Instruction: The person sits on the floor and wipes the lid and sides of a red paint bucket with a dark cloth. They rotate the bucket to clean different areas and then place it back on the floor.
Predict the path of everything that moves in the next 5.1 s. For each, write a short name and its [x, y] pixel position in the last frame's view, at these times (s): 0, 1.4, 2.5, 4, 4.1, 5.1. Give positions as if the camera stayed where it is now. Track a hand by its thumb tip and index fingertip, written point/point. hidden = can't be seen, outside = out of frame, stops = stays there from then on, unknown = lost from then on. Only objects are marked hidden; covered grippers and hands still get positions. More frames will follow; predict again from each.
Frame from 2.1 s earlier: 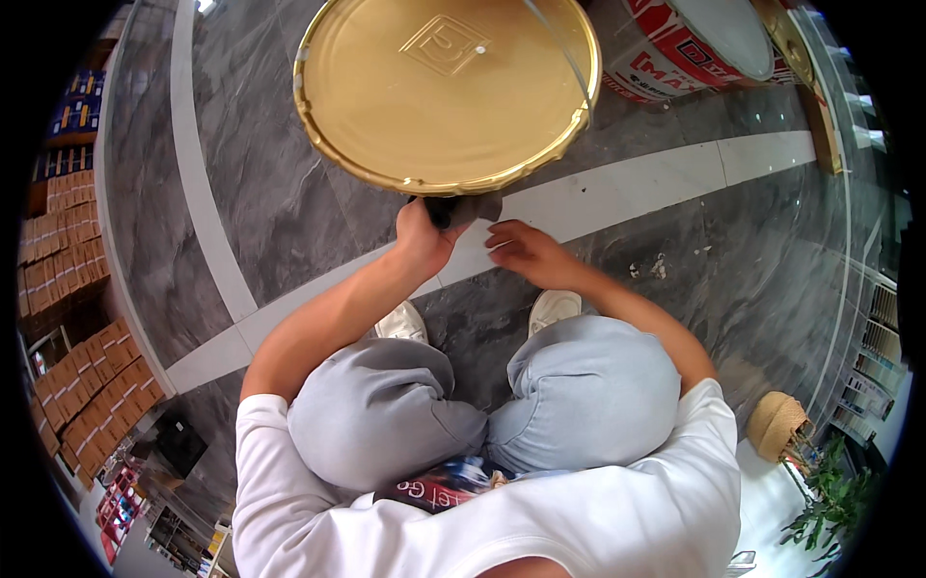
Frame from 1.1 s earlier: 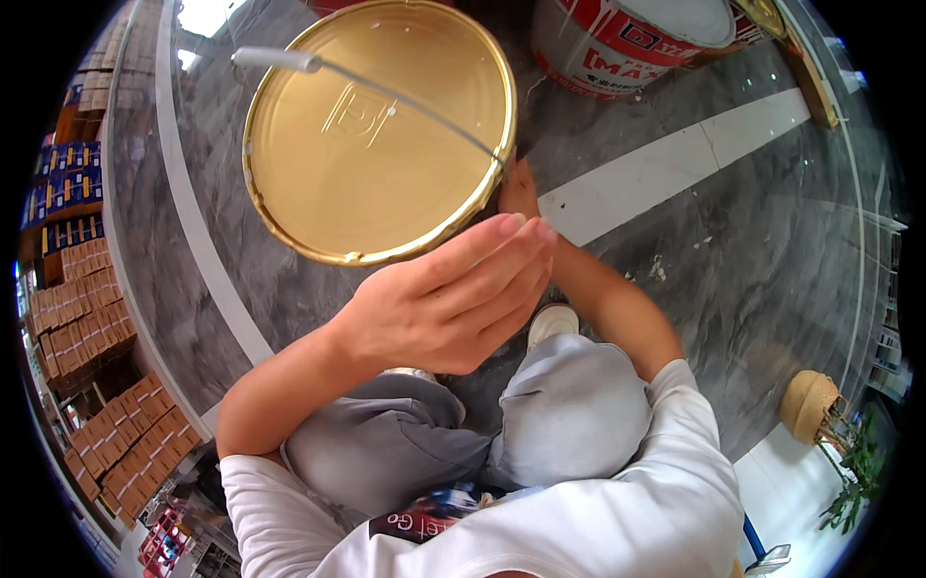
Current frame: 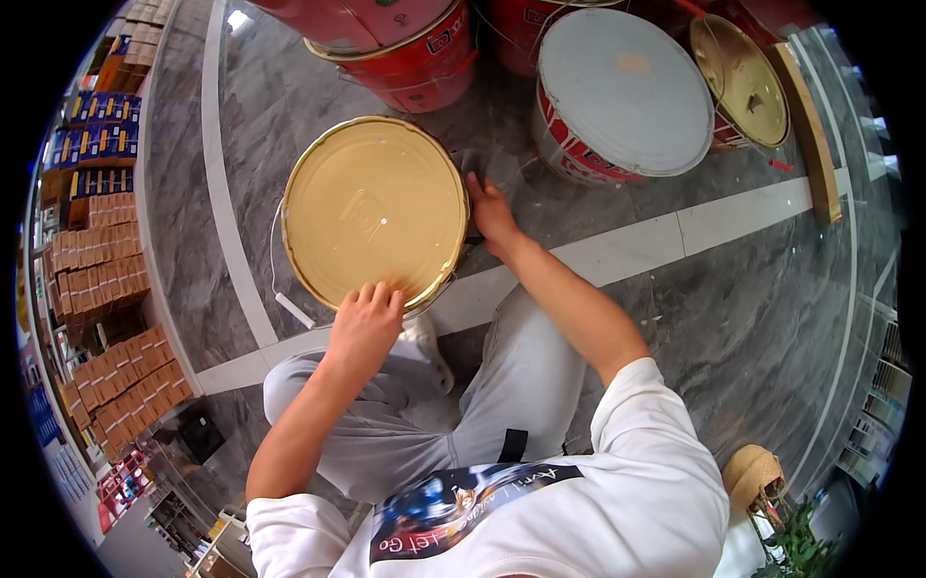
red and orange paint bucket with gold lid: [376, 217] [384, 209] [382, 219] [350, 202] [351, 202] [341, 185]
gray and blue cloth: [472, 181] [462, 175] [455, 123] [335, 145] [339, 146] [375, 150]
left hand: [401, 326]/[395, 300] [464, 246]/[465, 207] [478, 230]/[479, 188] [340, 143]/[340, 137] [347, 145]/[346, 139] [353, 157]/[386, 145]
right hand: [470, 172]/[461, 170] [456, 172]/[456, 179] [468, 108]/[467, 114] [346, 158]/[355, 122] [348, 163]/[358, 125] [346, 177]/[364, 144]

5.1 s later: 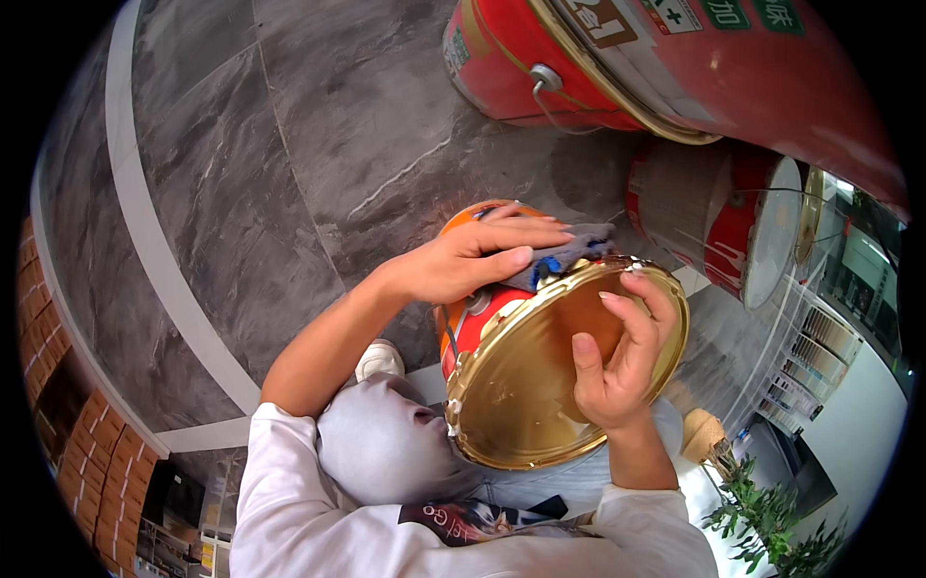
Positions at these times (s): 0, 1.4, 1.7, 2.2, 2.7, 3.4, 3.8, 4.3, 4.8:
red and orange paint bucket with gold lid: [547, 340] [552, 332] [554, 325] [555, 322] [553, 324] [561, 331] [557, 328] [540, 337] [553, 347]
gray and blue cloth: [561, 254] [587, 240] [523, 211] [491, 253] [554, 258] [629, 260] [521, 206] [540, 268] [494, 270]
left hand: [526, 260]/[562, 238] [617, 254]/[614, 262] [543, 215]/[539, 216] [484, 268]/[517, 237] [608, 255]/[620, 252] [650, 271]/[645, 277] [544, 219]/[544, 217] [554, 264]/[594, 247] [511, 270]/[556, 242]
right hand: [573, 341]/[608, 292] [643, 331]/[666, 284] [632, 326]/[656, 285] [629, 331]/[654, 290] [629, 323]/[655, 287] [634, 324]/[657, 293] [638, 315]/[662, 288] [640, 308]/[662, 280] [576, 317]/[600, 284]

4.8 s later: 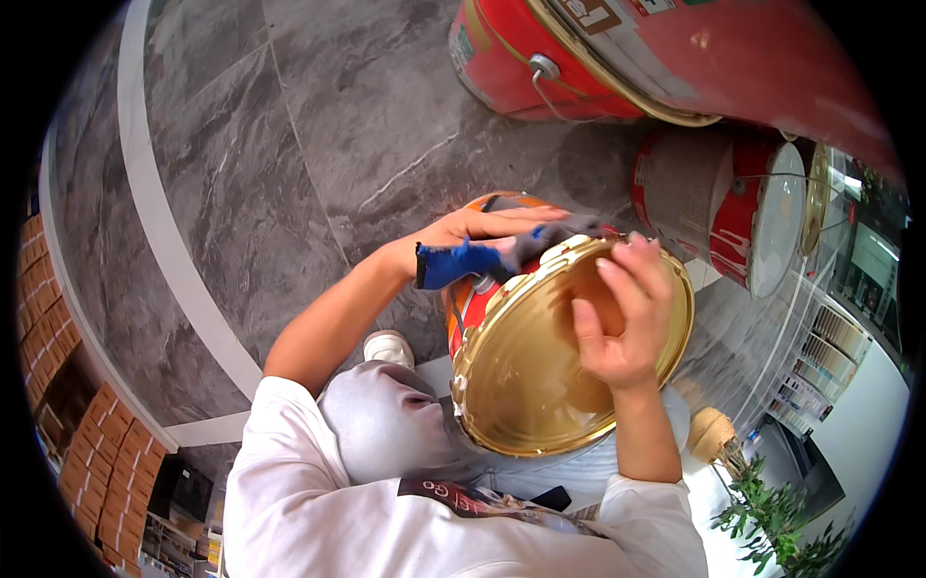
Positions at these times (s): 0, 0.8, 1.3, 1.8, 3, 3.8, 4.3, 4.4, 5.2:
gray and blue cloth: [499, 254] [486, 235] [537, 233] [524, 242] [462, 230] [455, 235] [483, 274] [466, 268] [486, 265]
left hand: [516, 253]/[560, 228] [496, 227]/[522, 199] [548, 228]/[578, 205] [521, 253]/[557, 224] [475, 231]/[493, 216] [482, 231]/[501, 212] [489, 279]/[515, 238] [481, 277]/[500, 235] [475, 263]/[505, 231]
right hand: [580, 297]/[602, 263] [617, 281]/[651, 256] [610, 284]/[639, 258] [615, 286]/[645, 260] [578, 298]/[562, 279] [570, 302]/[554, 279] [569, 297]/[554, 274] [568, 298]/[553, 275] [572, 291]/[556, 265]

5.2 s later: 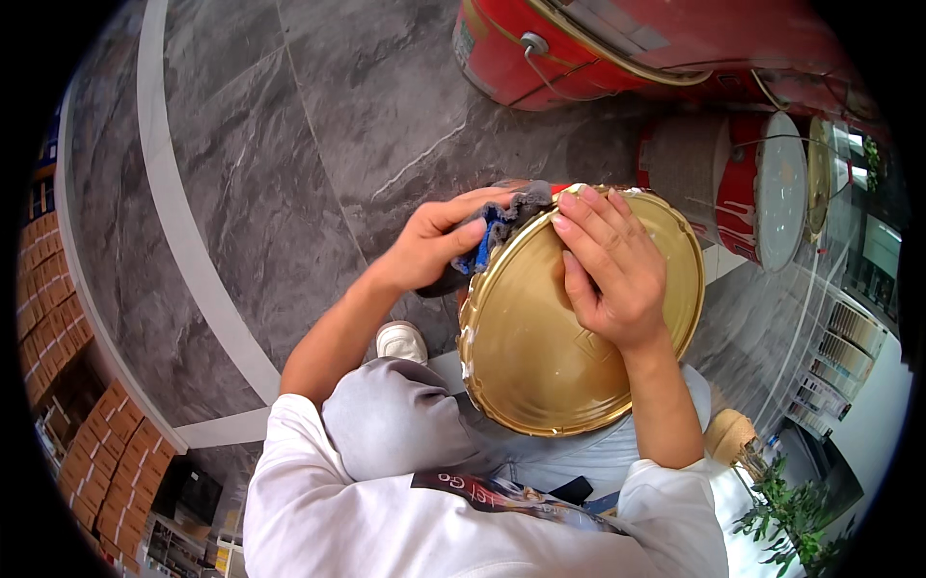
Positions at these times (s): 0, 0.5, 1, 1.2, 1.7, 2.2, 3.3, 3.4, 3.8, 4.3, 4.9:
gray and blue cloth: [495, 231] [453, 229] [478, 217] [448, 232] [474, 254] [464, 264] [456, 214] [453, 217] [531, 181] [535, 199] [494, 205]
left hand: [484, 228]/[513, 200] [458, 237]/[467, 222] [466, 210]/[495, 196] [437, 207]/[461, 197] [465, 270]/[477, 239] [457, 286]/[469, 253] [462, 232]/[469, 212] [461, 231]/[469, 212] [517, 201]/[544, 185] [533, 198]/[571, 183] [500, 212]/[522, 194]

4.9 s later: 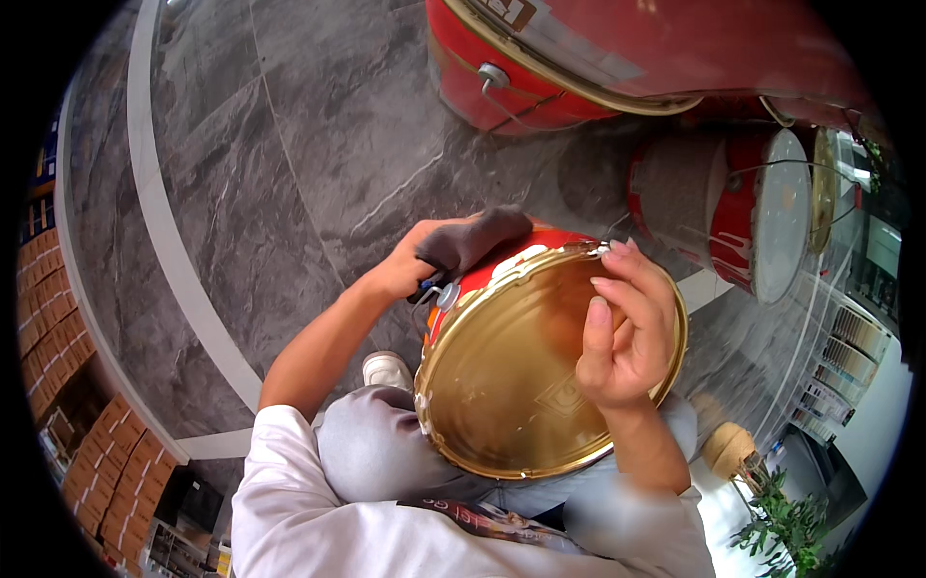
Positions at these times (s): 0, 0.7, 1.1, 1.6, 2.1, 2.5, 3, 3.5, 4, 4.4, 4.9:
red and orange paint bucket with gold lid: [544, 347] [556, 359] stops
gray and blue cloth: [469, 246] [507, 284] [516, 267] [478, 277] [600, 220] [513, 231] [623, 279] [541, 235] [627, 302] [528, 247] [625, 324]
left hand: [474, 253]/[498, 231] [478, 298]/[533, 261] [500, 270]/[551, 238] [446, 288]/[498, 258] [612, 261]/[659, 250] [481, 256]/[541, 209] [623, 335]/[652, 318] [531, 298]/[588, 258] [622, 360]/[652, 343] [528, 298]/[563, 264] [614, 377]/[640, 364]
right hand: [597, 301]/[601, 278] [625, 287]/[635, 274] [723, 353]/[743, 348] [703, 302]/[711, 294] [717, 302]/[721, 293] [732, 305]/[732, 296] [758, 307]/[758, 298] [765, 322]/[765, 313] [767, 318]/[765, 307] [767, 320]/[767, 311] [783, 334]/[780, 326]

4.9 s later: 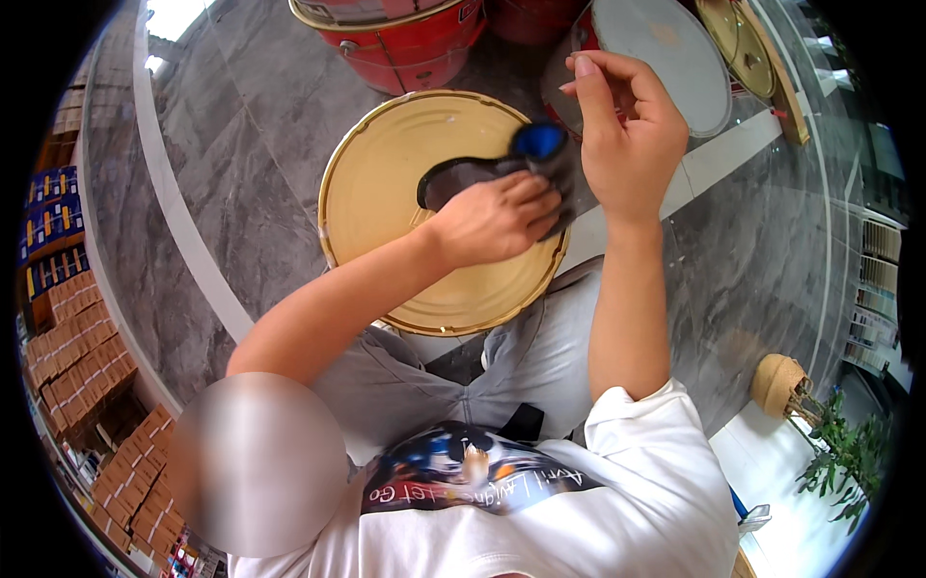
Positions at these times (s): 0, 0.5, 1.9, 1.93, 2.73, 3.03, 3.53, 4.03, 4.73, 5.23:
gray and blue cloth: [509, 173] [397, 274] [385, 152] [384, 151] [449, 108] [432, 141] [436, 109] [428, 134] [655, 112] [537, 178]
left hand: [524, 231]/[548, 212] [389, 330]/[406, 319] [308, 154]/[346, 119] [303, 157]/[339, 123] [403, 138]/[404, 124] [357, 146]/[377, 136] [357, 142]/[362, 134] [319, 172]/[339, 160] [413, 175]/[413, 134] [522, 238]/[513, 165]
right hand: [582, 63]/[581, 63] [496, 124]/[501, 98] [475, 147]/[473, 57] [469, 162]/[471, 58] [481, 88]/[491, 58] [454, 127]/[465, 68] [528, 128]/[510, 116] [519, 92]/[484, 70] [709, 124]/[693, 104] [562, 151]/[523, 151]

